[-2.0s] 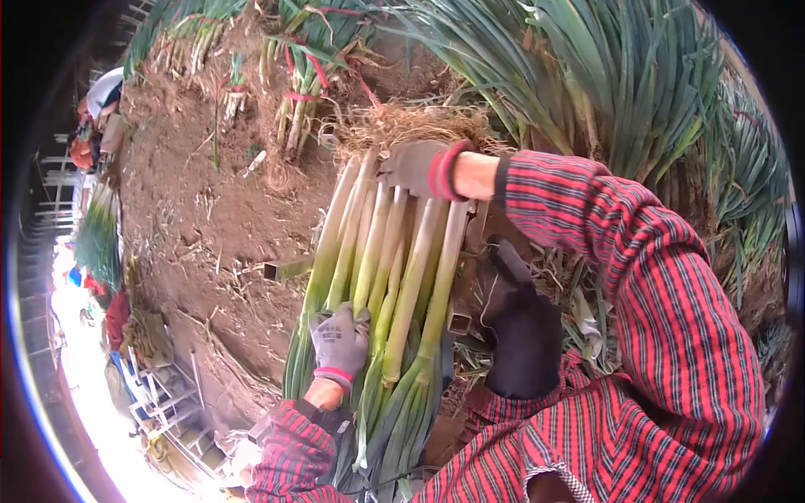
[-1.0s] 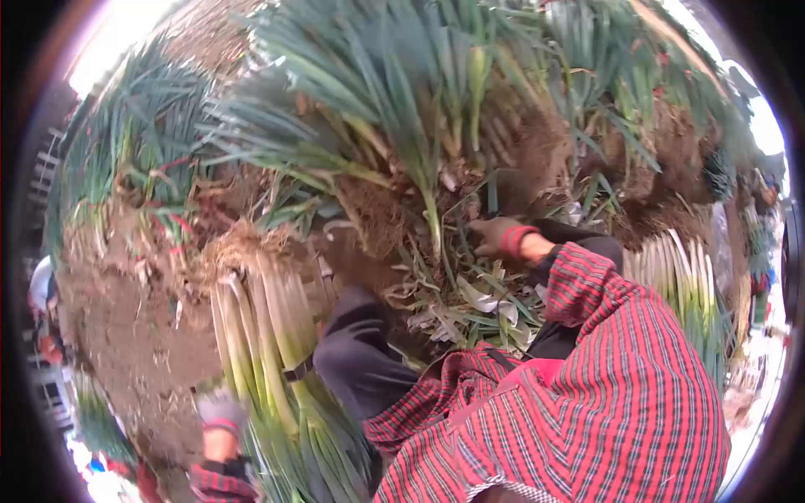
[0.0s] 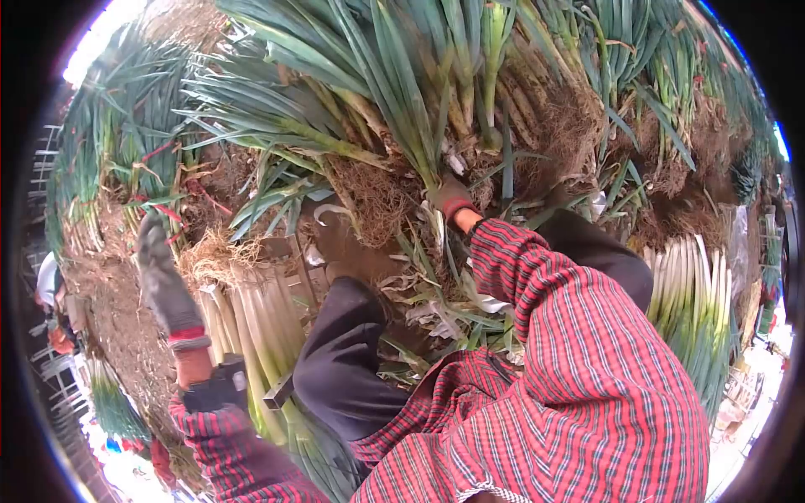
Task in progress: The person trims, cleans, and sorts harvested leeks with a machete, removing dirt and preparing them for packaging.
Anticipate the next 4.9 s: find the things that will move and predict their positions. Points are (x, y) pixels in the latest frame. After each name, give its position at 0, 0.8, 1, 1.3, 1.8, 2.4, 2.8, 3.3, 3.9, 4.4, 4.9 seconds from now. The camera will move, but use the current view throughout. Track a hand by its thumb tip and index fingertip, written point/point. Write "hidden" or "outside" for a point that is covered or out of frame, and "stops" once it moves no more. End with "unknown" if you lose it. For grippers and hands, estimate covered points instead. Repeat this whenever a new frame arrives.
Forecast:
long slender leek: (424, 157) (506, 191) (548, 211) (573, 221) (566, 159) outside (174, 37) (168, 49) (196, 144) (149, 221) (264, 131)
narrow outer leek leaf: hidden hidden hidden (614, 101) (573, 132) (517, 201) (500, 220) hidden hidden hidden hidden
left hand: (161, 247)/(160, 224) (480, 187)/(484, 149) (513, 178)/(518, 139) (591, 192)/(579, 157) (555, 106)/(548, 83) unknown
right hand: (424, 191)/(439, 178) (515, 210)/(518, 193) (545, 243)/(549, 220) (553, 241)/(564, 200) (514, 316)/(519, 297) (527, 310)/(536, 270) (502, 289)/(498, 274) (481, 286)/(490, 265) (511, 340)/(501, 276) (513, 353)/(544, 355) (563, 270)/(577, 284)

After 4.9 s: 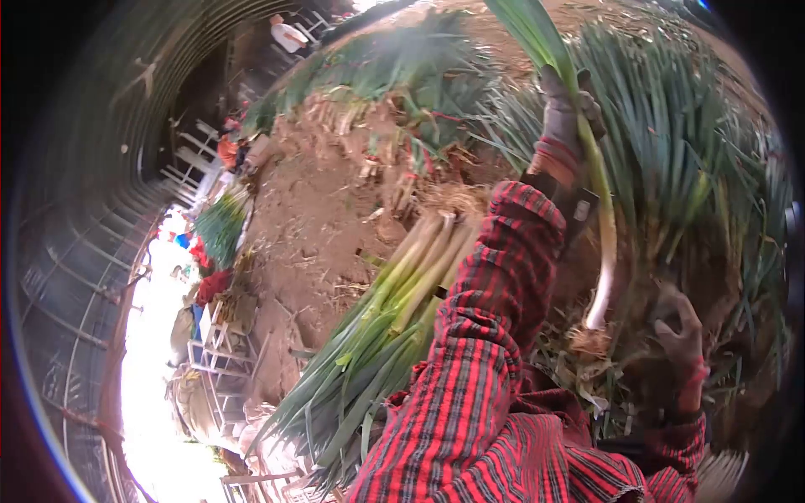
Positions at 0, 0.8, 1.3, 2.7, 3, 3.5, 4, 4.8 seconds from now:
long slender leek: (594, 157) (624, 200) (627, 215) (545, 195) (540, 197) (560, 169) (578, 160) (634, 239)
left hand: (540, 71)/(578, 75) (635, 127)/(653, 142) (654, 144)/(653, 155) (492, 114)/(517, 141) (500, 120)/(505, 125) (530, 111)/(543, 115) (559, 108)/(563, 99) (644, 254)/(649, 233)
right hand: (667, 306)/(670, 324) (653, 252)/(663, 245) (655, 236)/(649, 238) (683, 359)/(679, 365) (649, 408)/(650, 407) (652, 302)/(656, 290) (642, 310)/(656, 288) (611, 254)/(637, 213)

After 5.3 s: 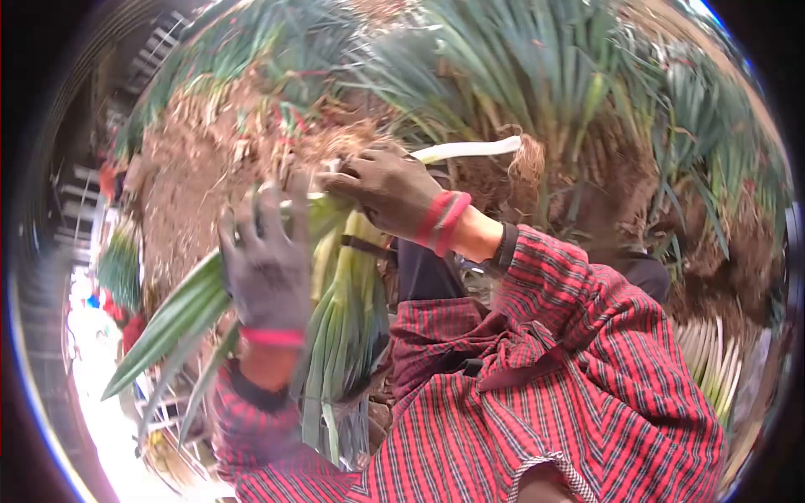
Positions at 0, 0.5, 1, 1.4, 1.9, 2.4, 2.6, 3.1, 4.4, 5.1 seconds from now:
long slender leek: (321, 207) (250, 259) (283, 265) (279, 267) (295, 244) (295, 244) hidden hidden hidden hidden
thick leafy leek: (522, 112) (522, 112) (522, 112) (522, 112) (522, 112) (522, 112) (522, 112) (522, 110) (530, 141) (519, 146)
broad outer leek leaf: hidden hidden hidden hidden hidden hidden hidden hidden (495, 48) (532, 65)
left hand: (307, 244)/(311, 196) (248, 301)/(233, 280) (278, 303)/(271, 287) (271, 310)/(262, 304) (281, 294)/(277, 280) (278, 251)/(273, 236) (379, 174)/(378, 158) (542, 159)/(540, 154) (524, 116)/(515, 99) (519, 114)/(506, 99)
right hand: (361, 201)/(326, 177) (408, 152)/(402, 137) (437, 201)/(431, 191) (450, 207)/(442, 198) (464, 216)/(455, 203) (717, 158)/(713, 143) (718, 222)/(711, 203) (538, 151)/(542, 142) (532, 139)/(542, 125) (520, 141)/(527, 124)

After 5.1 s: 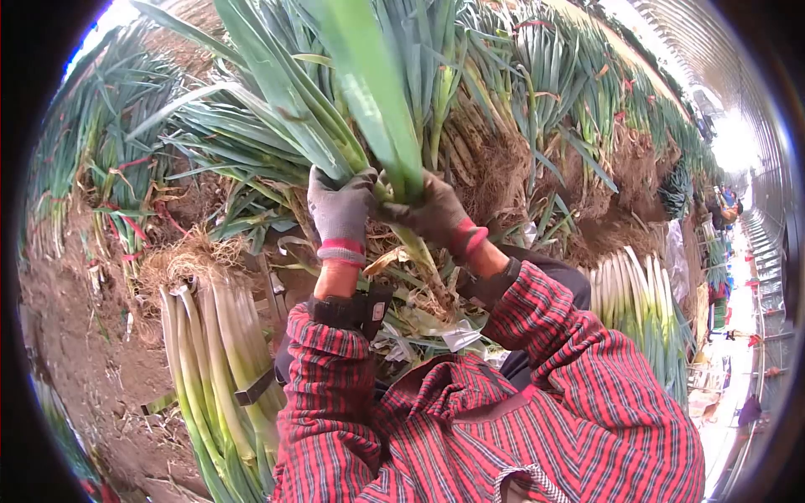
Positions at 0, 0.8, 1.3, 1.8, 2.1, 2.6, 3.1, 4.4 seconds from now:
thick leafy leek: (374, 191) (277, 187) (354, 178) (353, 206) (360, 211) (361, 202) (338, 166) (639, 217)
broad outer leek leaf: (375, 94) (440, 312) hidden hidden hidden hidden hidden hidden
outer leek leaf with pale sheath: hidden hidden hidden (384, 117) (389, 104) (428, 122) (394, 229) (479, 295)
left hand: (369, 169)/(347, 152) (258, 167)/(242, 149) (338, 152)/(331, 132) (362, 178)/(362, 151) (367, 169)/(367, 149) (333, 146)/(340, 131) (300, 82)/(301, 90) (553, 129)/(552, 91)
right hand: (381, 206)/(383, 177) (483, 329)/(481, 308) (357, 200)/(366, 175) (378, 213)/(368, 186) (381, 207)/(382, 181) (398, 216)/(394, 208) (452, 296)/(453, 280) (589, 157)/(558, 131)

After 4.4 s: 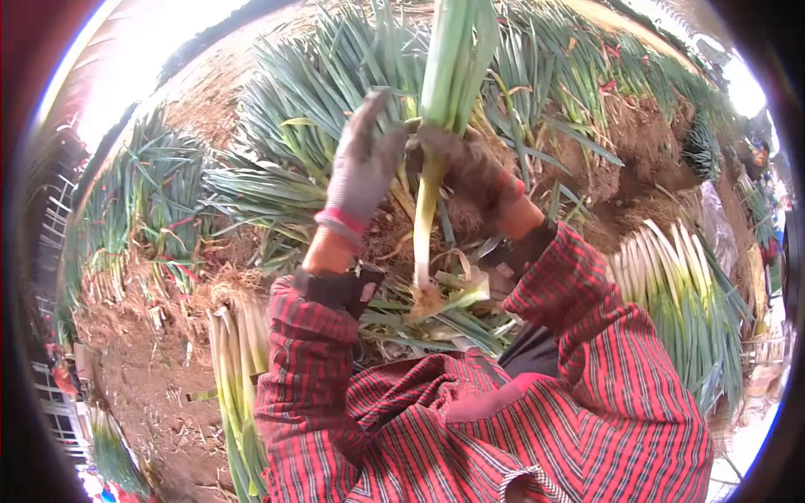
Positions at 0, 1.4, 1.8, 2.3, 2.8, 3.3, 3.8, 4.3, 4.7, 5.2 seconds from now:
thick leafy leek: (434, 163) (532, 181) (574, 185) (561, 183) (559, 197) (549, 206) (534, 212) (541, 221) (572, 200) (372, 181)
left hand: (385, 131)/(379, 103) (403, 226)/(420, 217) (376, 279)/(367, 275) (449, 280)/(445, 259) (449, 284)/(444, 277) (443, 277)/(437, 268) (433, 279)/(427, 275) (427, 271)/(423, 266) (399, 311)/(394, 305) (275, 279)/(273, 245)
right hand: (431, 135)/(413, 126) (601, 142)/(536, 124) (643, 152)/(586, 132) (629, 142)/(579, 133) (616, 162)/(579, 161) (607, 172)/(573, 174) (601, 176)/(564, 178) (609, 197)/(575, 194) (643, 185)/(615, 176) (334, 162)/(326, 151)

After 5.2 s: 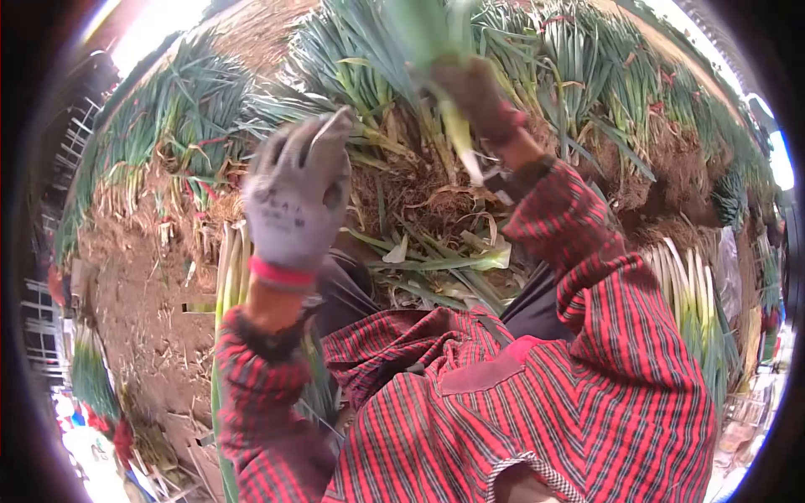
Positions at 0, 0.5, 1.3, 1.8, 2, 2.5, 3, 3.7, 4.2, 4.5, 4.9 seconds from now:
thick leafy leek: (450, 107) (228, 291) (202, 334) (213, 336) (218, 339) (199, 337) (222, 340) (218, 337) (216, 331) (220, 326) (217, 317)
left hand: (347, 159)/(358, 123) (216, 351)/(201, 337) (199, 368)/(193, 368) (209, 384)/(208, 387) (200, 411)/(197, 412) (170, 403)/(166, 411) (193, 431)/(179, 424) (216, 363)/(208, 362) (211, 351)/(205, 348) (215, 351)/(210, 345) (220, 356)/(213, 343)
right hand: (419, 80)/(413, 69) (237, 285)/(214, 281) (227, 256)/(220, 249) (220, 266)/(215, 262) (218, 265)/(217, 263) (220, 269)/(216, 265) (222, 269)/(218, 268) (221, 263)/(222, 257) (220, 252)/(213, 246) (223, 245)/(217, 243) (247, 230)/(240, 224)

